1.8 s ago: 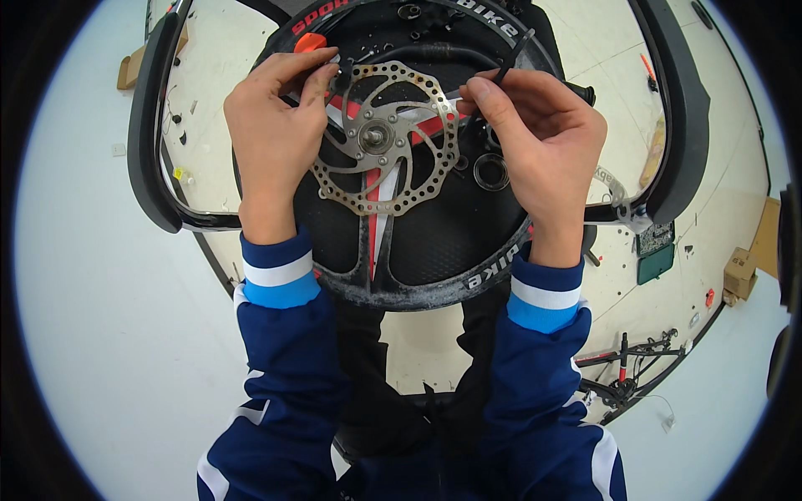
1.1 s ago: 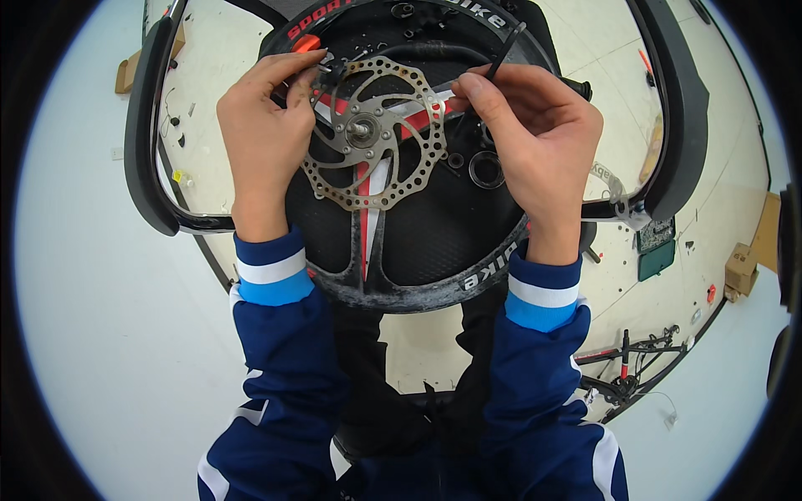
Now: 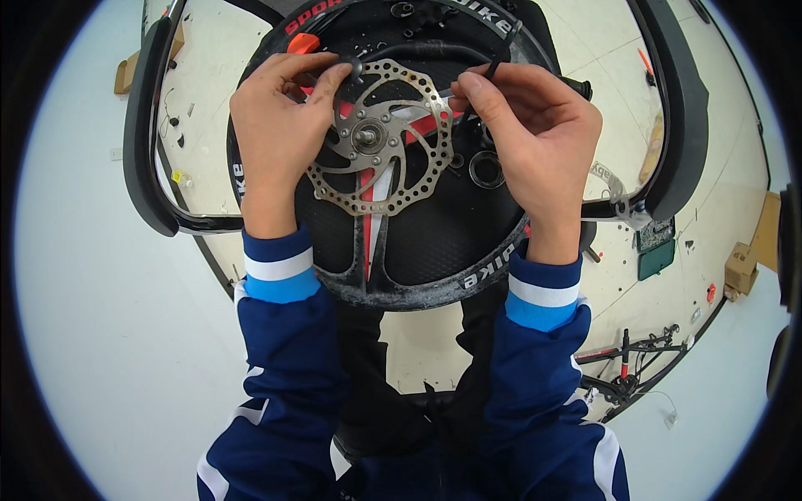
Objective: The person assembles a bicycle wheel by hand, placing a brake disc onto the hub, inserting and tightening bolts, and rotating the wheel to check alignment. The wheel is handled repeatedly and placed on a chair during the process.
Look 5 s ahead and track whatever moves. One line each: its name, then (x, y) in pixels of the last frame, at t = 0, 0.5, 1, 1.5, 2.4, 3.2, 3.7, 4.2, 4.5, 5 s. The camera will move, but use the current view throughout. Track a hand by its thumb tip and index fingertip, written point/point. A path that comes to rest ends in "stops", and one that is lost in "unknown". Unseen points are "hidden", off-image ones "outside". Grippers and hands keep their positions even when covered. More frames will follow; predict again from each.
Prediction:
black three-spoke bicycle wheel with brake disc: (368, 137) (370, 137) (369, 138) (383, 137) (388, 137) (389, 134) (388, 138) (396, 132) (390, 132) (388, 136)
black hex key: (490, 74) (468, 78) (449, 86) (424, 115) (423, 99) (433, 98) (423, 112) (430, 113) (430, 119) (429, 130)
small round black cap: (350, 69) (349, 71) (349, 71) (364, 68) (374, 64) (376, 61) (369, 67) (383, 61) (378, 62) (374, 65)
left hand: (338, 70)/(333, 56) (338, 118)/(339, 103) (329, 130)/(325, 121) (328, 121)/(317, 109) (354, 141)/(325, 104) (363, 130)/(337, 101) (360, 138)/(340, 116) stops
right hand: (469, 82)/(472, 73) (451, 87)/(456, 78) (433, 94)/(433, 73) (425, 117)/(435, 119) (440, 103)/(423, 90) (461, 101)/(426, 91) (454, 115)/(416, 105) (451, 122)/(433, 111) (458, 55)/(456, 50) (440, 136)/(434, 122)

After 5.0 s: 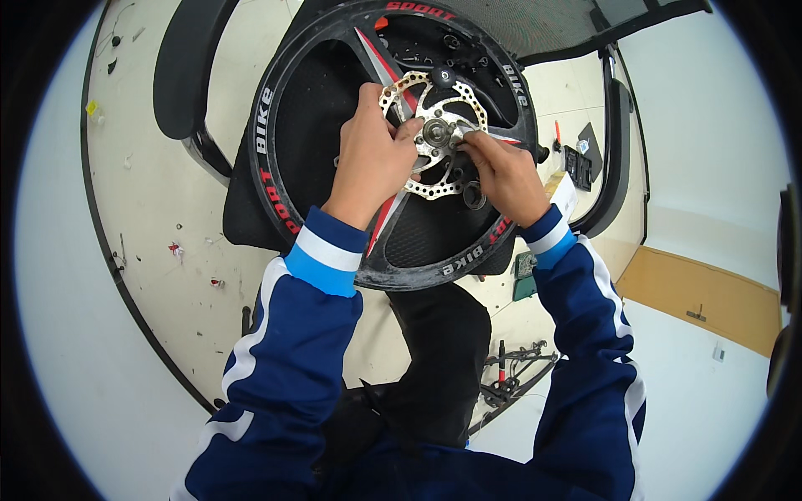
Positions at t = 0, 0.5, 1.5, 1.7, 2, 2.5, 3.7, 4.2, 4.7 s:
small round black cap: (442, 78) (445, 78) (452, 80) (448, 80) (445, 78) (441, 76) (413, 88) (379, 111) (393, 102)
left hand: (420, 122)/(397, 103) (419, 122)/(396, 100) (417, 89)/(408, 102) (410, 87)/(405, 100) (406, 86)/(402, 96) (400, 89)/(400, 105) (431, 107)/(417, 107) (406, 120)/(398, 125) (410, 115)/(411, 123)
right hand: (467, 150)/(467, 139) (474, 155)/(463, 141) (483, 141)/(467, 139) (479, 143)/(463, 139) (481, 159)/(463, 143) (480, 158)/(467, 143) (469, 164)/(467, 154) (481, 151)/(479, 140) (486, 149)/(477, 134)

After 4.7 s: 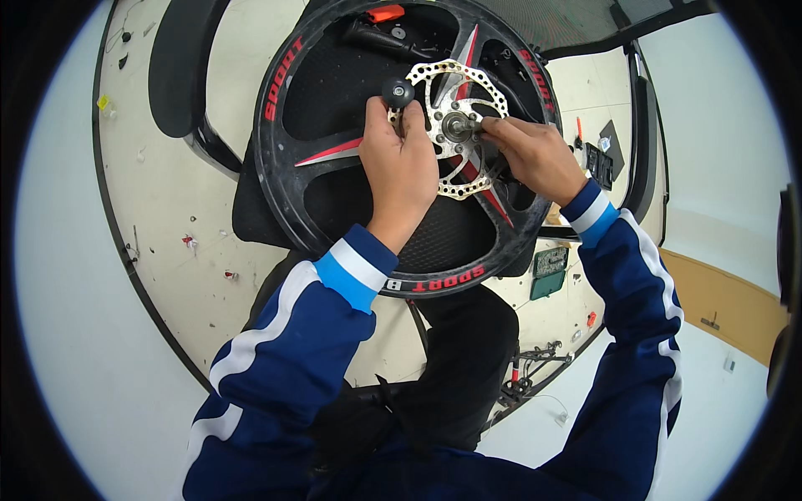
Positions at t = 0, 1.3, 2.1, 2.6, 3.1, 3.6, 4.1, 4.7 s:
black three-spoke bicycle wheel with brake disc: (447, 129) (443, 126) (453, 139) (447, 140) (448, 139) (454, 137) (459, 140) (458, 143)
black hex key: (481, 133) (537, 116) (478, 157) (474, 146) (470, 149) (485, 135) (488, 167) (473, 152)
left hand: (414, 106)/(416, 114) (398, 102)/(399, 111) (449, 100)/(419, 106) (425, 89)/(415, 107) (419, 94)/(411, 113) (407, 101)/(413, 123) (414, 105)/(422, 134) (416, 105)/(431, 119)
right hand: (495, 140)/(485, 125) (538, 125)/(535, 117) (484, 161)/(487, 159) (492, 161)/(477, 149) (490, 169)/(475, 156) (510, 155)/(491, 143) (499, 182)/(494, 165) (494, 177)/(480, 162)

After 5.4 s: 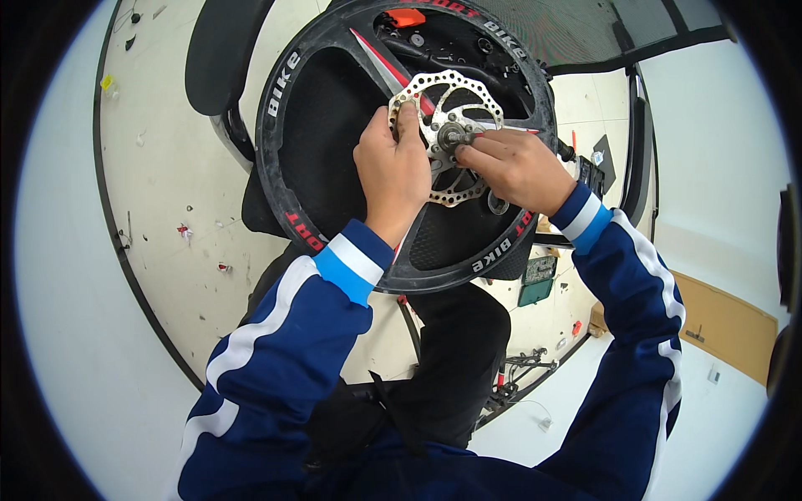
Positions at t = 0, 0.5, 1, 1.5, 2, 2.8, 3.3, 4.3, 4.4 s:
black three-spoke bicycle wheel with brake disc: (444, 139) (447, 140) (452, 141) (466, 133) (456, 134) (453, 142) (449, 138) (440, 140) (439, 137)
black hex key: (460, 148) (463, 149) (466, 151) (497, 129) (505, 161) (472, 153) (470, 157) (475, 167) (495, 164)
small round black cap: hidden hidden hidden hidden (427, 175) (479, 206) (475, 197) stops
left hand: (409, 102)/(417, 120) (413, 104)/(418, 125) (419, 105)/(422, 122) (426, 99)/(442, 129) (433, 73)/(400, 99) (442, 94)/(409, 102) (438, 96)/(409, 105) (436, 97)/(400, 115) (435, 95)/(400, 114)
right hand: (480, 168)/(467, 157) (482, 169)/(468, 155) (481, 173)/(471, 158) (504, 150)/(502, 138) (506, 175)/(515, 169) (475, 170)/(477, 158) (482, 171)/(474, 155) (487, 170)/(488, 165) (504, 163)/(507, 161)

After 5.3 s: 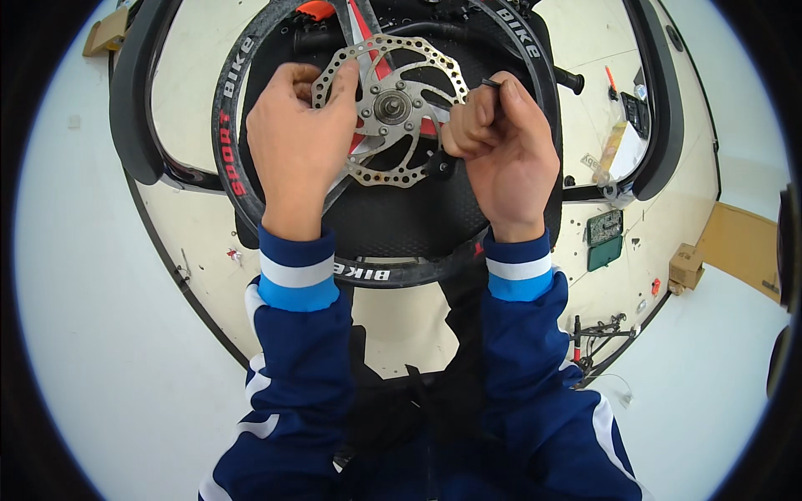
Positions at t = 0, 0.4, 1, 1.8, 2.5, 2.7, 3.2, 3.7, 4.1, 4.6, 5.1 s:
black hex key: (490, 85) (493, 94) (489, 139) (537, 116) (507, 85) (510, 78) (488, 80) (498, 88) (494, 91) (485, 79) (486, 90)
left hand: (353, 69)/(318, 83) (389, 102)/(381, 87) (411, 125)/(414, 114) (446, 164)/(446, 124) (304, 101)/(308, 96) (321, 92)/(319, 87) (329, 95)/(323, 90) (324, 87)/(316, 86) (333, 82)/(326, 83) stops
right hand: (519, 81)/(496, 119) (517, 91)/(487, 126) (464, 152)/(465, 130) (531, 118)/(525, 101) (498, 89)/(494, 74) (510, 86)/(499, 77) (484, 85)/(482, 85) (505, 86)/(494, 90) (514, 93)/(499, 90) (519, 97)/(504, 90) (540, 88)/(522, 84)

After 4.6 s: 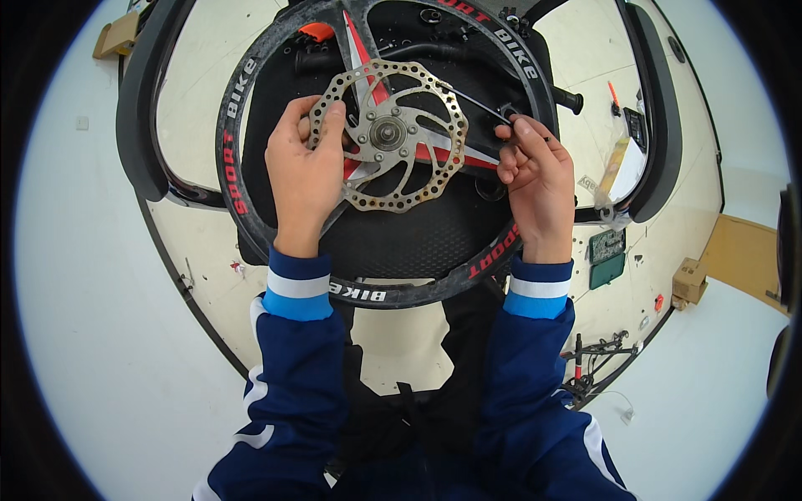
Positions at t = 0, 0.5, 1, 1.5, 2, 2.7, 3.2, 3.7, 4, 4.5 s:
black hex key: (485, 108) (486, 118) (492, 132) (471, 135) (526, 99) (551, 114) (489, 112) (502, 141) (448, 146) (429, 125)
left hand: (340, 107)/(333, 108) (342, 108)/(335, 107) (343, 107)/(335, 106) (340, 108)/(335, 107) (332, 111)/(327, 106) (334, 109)/(329, 105) (334, 112)/(331, 108) (337, 111)/(332, 108) (345, 108)/(337, 107) (355, 113)/(343, 105)
right hand: (517, 125)/(504, 118) (539, 116)/(522, 111) (539, 113)/(526, 125) (521, 107)/(505, 118) (525, 123)/(510, 106) (559, 119)/(540, 122) (512, 115)/(509, 125) (508, 113)/(495, 121) (447, 131)/(447, 130) (444, 136)/(428, 117)

